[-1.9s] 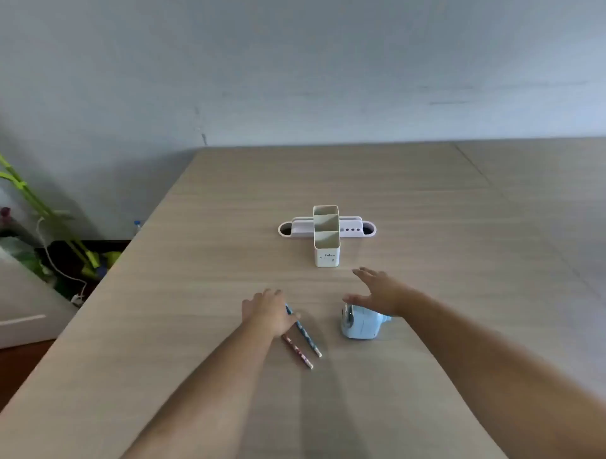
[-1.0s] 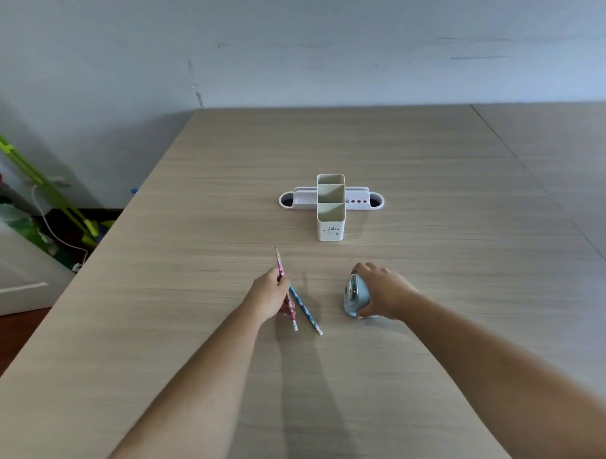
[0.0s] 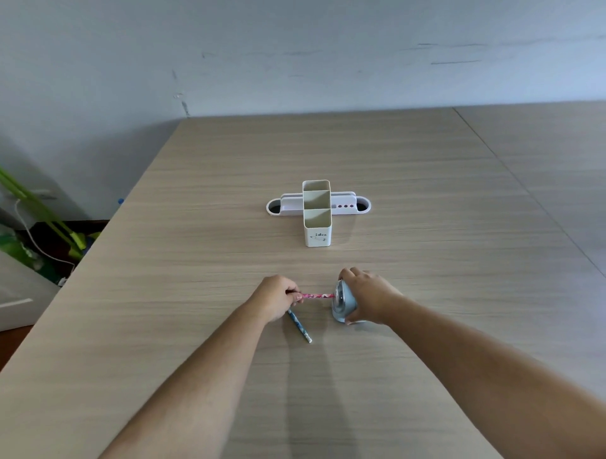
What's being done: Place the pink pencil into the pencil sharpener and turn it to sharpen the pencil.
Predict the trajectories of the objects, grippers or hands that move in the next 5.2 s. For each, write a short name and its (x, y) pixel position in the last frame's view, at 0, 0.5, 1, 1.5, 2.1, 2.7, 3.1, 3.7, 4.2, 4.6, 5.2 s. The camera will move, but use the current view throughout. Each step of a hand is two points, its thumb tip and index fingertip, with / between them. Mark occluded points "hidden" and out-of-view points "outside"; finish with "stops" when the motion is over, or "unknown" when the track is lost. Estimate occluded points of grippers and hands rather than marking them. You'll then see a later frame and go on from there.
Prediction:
light blue crank pencil sharpener: (350, 301) (354, 302) (363, 303) stops
left hand: (300, 292)/(302, 301) (331, 304)/(332, 257) (363, 321)/(354, 283) (362, 321)/(356, 287) (354, 321)/(355, 286) (356, 322)/(358, 287) (356, 320)/(357, 286) (355, 322)/(359, 285) (358, 322)/(358, 285) (358, 322)/(358, 284) (373, 335)/(363, 271)
right hand: (344, 322)/(341, 278) (363, 261)/(364, 244) (386, 321)/(384, 327) (383, 312)/(379, 318) (390, 324)/(391, 337) (388, 284)/(384, 295) (395, 307)/(390, 320) (389, 275)/(385, 285) (383, 275)/(379, 286) (386, 274)/(384, 287) (399, 298)/(394, 296)

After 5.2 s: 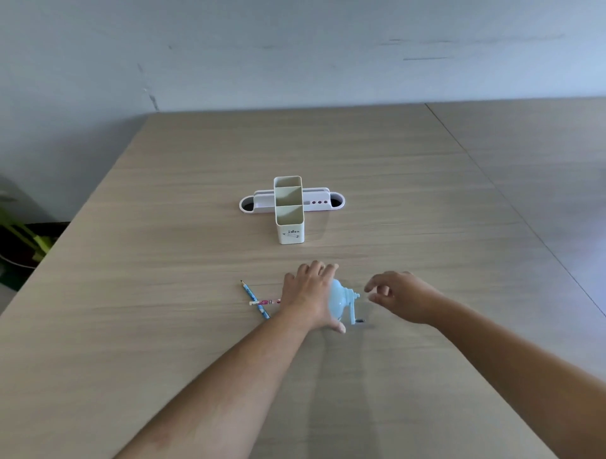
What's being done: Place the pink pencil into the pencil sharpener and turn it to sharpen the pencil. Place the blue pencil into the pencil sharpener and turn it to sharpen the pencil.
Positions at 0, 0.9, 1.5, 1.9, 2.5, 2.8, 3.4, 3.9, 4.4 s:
pink patterned pencil: (275, 302) (220, 296) (229, 333) (236, 326) stops
blue patterned pencil: (258, 304) (258, 304) (258, 304) (264, 309) (266, 286) (263, 297) (283, 296) stops
light blue crank pencil sharpener: (334, 299) (336, 298) (323, 298) (328, 298) (325, 298) (324, 298) (320, 299) (335, 298) (333, 298)
left hand: (344, 330)/(334, 267) (219, 300)/(217, 297) (245, 336)/(230, 332) (270, 304)/(258, 310) (266, 294)/(268, 299) (249, 296)/(254, 299) (280, 297)/(284, 295) (333, 321)/(332, 277) (331, 314)/(328, 281)
right hand: (368, 293)/(364, 291) (334, 310)/(328, 270) (319, 312)/(314, 271) (324, 311)/(318, 270) (319, 313)/(314, 272) (319, 313)/(314, 271) (314, 312)/(308, 271) (363, 319)/(357, 328) (356, 292)/(349, 296)

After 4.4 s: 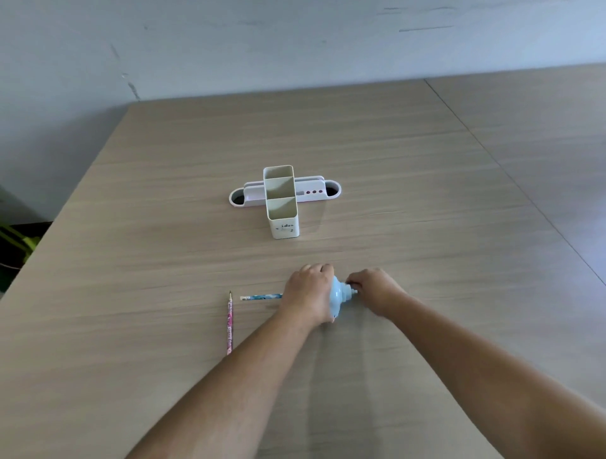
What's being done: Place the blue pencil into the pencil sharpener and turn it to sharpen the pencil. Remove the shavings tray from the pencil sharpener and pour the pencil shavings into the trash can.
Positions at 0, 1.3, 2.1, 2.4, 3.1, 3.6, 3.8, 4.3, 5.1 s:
blue patterned pencil: (275, 296) (275, 296) (275, 296) (275, 296) (275, 296) (289, 302) (252, 302) (252, 340) (259, 341)
light blue crank pencil sharpener: (331, 296) (331, 297) (335, 299) (334, 297) (331, 297) (316, 302) (322, 300) (316, 301) (321, 300)
left hand: (331, 313)/(326, 278) (330, 312)/(327, 276) (329, 311)/(329, 278) (330, 311)/(328, 277) (334, 325)/(331, 252) (285, 296)/(284, 292) (241, 298)/(244, 294) (270, 333)/(254, 332) (312, 293)/(300, 261)
right hand: (356, 289)/(349, 292) (352, 263)/(348, 273) (365, 288)/(367, 303) (365, 316)/(362, 329) (371, 279)/(364, 279) (312, 314)/(304, 271) (318, 311)/(310, 268) (312, 312)/(307, 269) (376, 280)/(358, 291)

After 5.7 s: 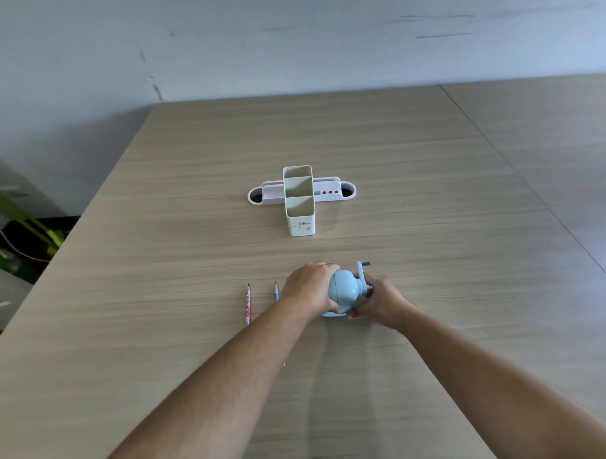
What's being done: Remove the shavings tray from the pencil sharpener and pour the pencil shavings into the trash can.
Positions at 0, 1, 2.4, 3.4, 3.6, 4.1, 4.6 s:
translucent blue shavings tray: (354, 309) (358, 258) outside outside outside outside (243, 333)
left hand: (338, 307)/(337, 271) (345, 308)/(321, 241) outside outside outside outside (233, 376)/(225, 320)
right hand: (351, 321)/(346, 289) (376, 279)/(367, 238) outside outside outside outside (271, 323)/(257, 316)

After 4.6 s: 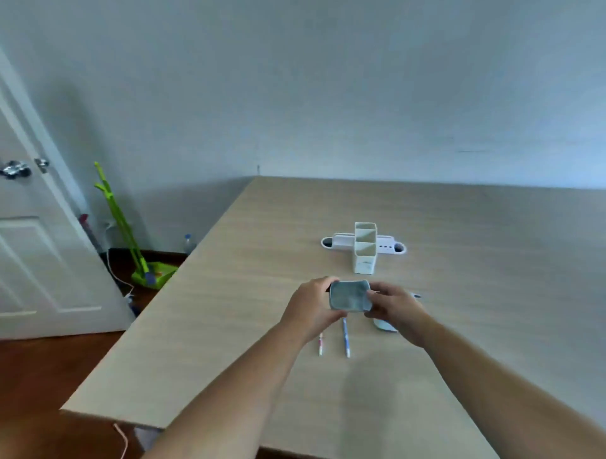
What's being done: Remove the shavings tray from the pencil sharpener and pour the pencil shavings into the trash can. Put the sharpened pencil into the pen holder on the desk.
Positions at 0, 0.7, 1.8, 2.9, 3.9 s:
pink patterned pencil: (321, 338) (321, 338) (321, 338) (315, 279) (359, 250)
blue patterned pencil: (346, 330) (346, 330) (346, 330) (350, 265) (378, 243)
translucent blue shavings tray: (349, 295) (434, 324) hidden hidden hidden
left hand: (345, 314)/(341, 284) (400, 316)/(394, 292) (371, 290)/(361, 272) (318, 283)/(317, 285) (356, 245)/(357, 249)
right hand: (366, 294)/(356, 290) (447, 319)/(441, 318) (438, 274)/(420, 269) (350, 266)/(357, 268) (380, 244)/(384, 246)

